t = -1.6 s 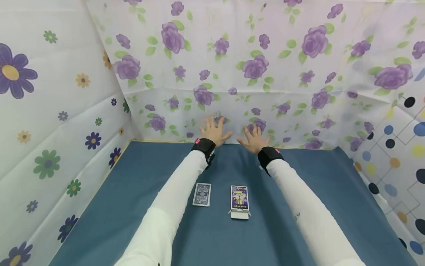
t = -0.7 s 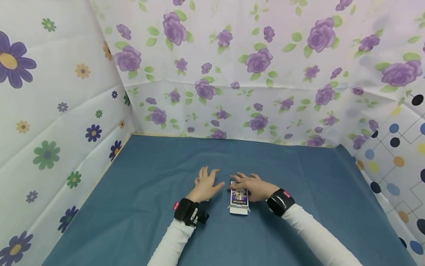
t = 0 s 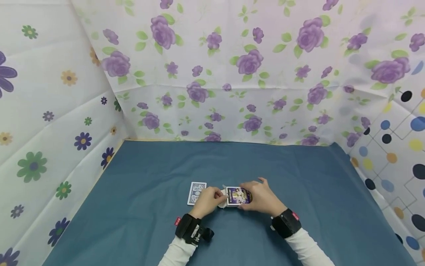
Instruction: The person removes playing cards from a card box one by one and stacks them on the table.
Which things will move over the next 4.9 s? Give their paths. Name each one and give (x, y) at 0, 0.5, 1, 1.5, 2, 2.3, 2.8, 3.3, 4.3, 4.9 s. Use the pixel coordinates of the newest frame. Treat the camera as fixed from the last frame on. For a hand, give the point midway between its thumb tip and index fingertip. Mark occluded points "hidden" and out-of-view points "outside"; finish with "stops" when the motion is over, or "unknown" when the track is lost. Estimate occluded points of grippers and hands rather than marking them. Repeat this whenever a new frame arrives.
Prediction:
purple card box: (238, 196) (236, 191) (229, 187) (238, 182) (243, 180) (242, 181) (242, 182) (242, 182) (234, 189) (233, 190)
blue-backed playing card: hidden hidden (204, 185) (188, 174) (187, 185) (187, 186) (191, 190) (197, 188) (191, 191) (191, 191)
left hand: (223, 196) (221, 193) (208, 188) (185, 182) (182, 192) (184, 197) (186, 198) (195, 194) (218, 188) (212, 187)
right hand: (236, 194) (233, 189) (225, 186) (234, 181) (239, 180) (239, 180) (238, 181) (238, 182) (230, 187) (229, 188)

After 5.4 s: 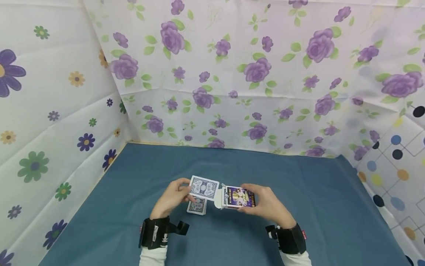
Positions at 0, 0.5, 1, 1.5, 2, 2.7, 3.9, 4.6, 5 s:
blue-backed playing card: (204, 188) (189, 197) (196, 199) (198, 201) (200, 203) (200, 203) (200, 203) (200, 203) hidden
blue-backed playing card: hidden hidden hidden hidden hidden hidden (218, 192) (193, 196) (193, 201)
left hand: (190, 183) (184, 186) (190, 187) (191, 189) (207, 181) (224, 193) (205, 186) (186, 184) (187, 186)

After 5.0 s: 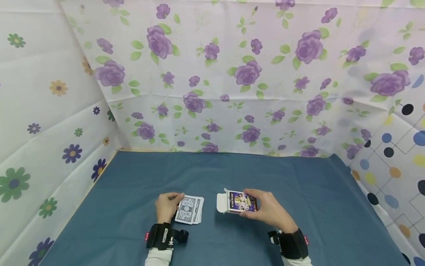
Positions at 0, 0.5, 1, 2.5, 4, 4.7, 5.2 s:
blue-backed playing card: hidden hidden hidden hidden (200, 186) (182, 201) (187, 207)
left hand: (181, 193) (184, 192) (185, 194) (218, 207) (189, 188) (176, 187) (181, 194)

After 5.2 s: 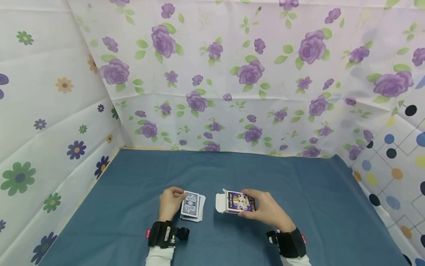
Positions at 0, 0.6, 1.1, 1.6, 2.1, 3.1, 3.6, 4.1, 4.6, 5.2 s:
blue-backed playing card: hidden hidden hidden hidden hidden (212, 196) (196, 196) (188, 205) stops
left hand: (183, 192) (184, 195) (191, 189) (223, 199) (222, 202) (200, 190) (186, 184) (182, 191) stops

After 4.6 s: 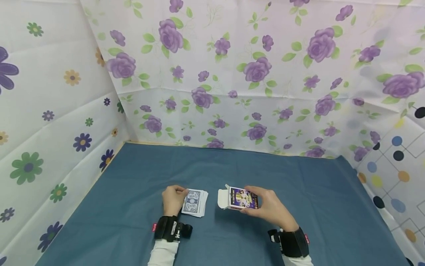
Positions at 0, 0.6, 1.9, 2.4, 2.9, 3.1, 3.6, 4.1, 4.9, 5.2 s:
blue-backed playing card: hidden hidden (225, 197) (215, 190) (201, 186) (193, 188) (191, 197) stops
left hand: (186, 189) (186, 188) (222, 198) (204, 186) (192, 180) (185, 183) (185, 188) (186, 190) (187, 190) (202, 185)

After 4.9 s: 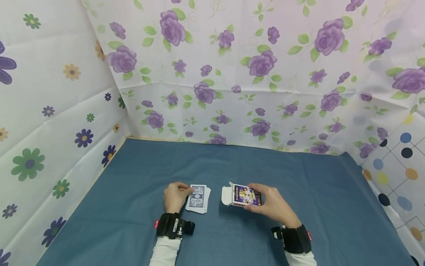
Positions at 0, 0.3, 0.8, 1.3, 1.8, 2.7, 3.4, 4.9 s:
blue-backed playing card: hidden hidden hidden hidden (227, 194) (213, 187) (194, 195) (198, 197)
left hand: (190, 186) (205, 182) (227, 192) (228, 195) (220, 195) (201, 181) (187, 183) (198, 179)

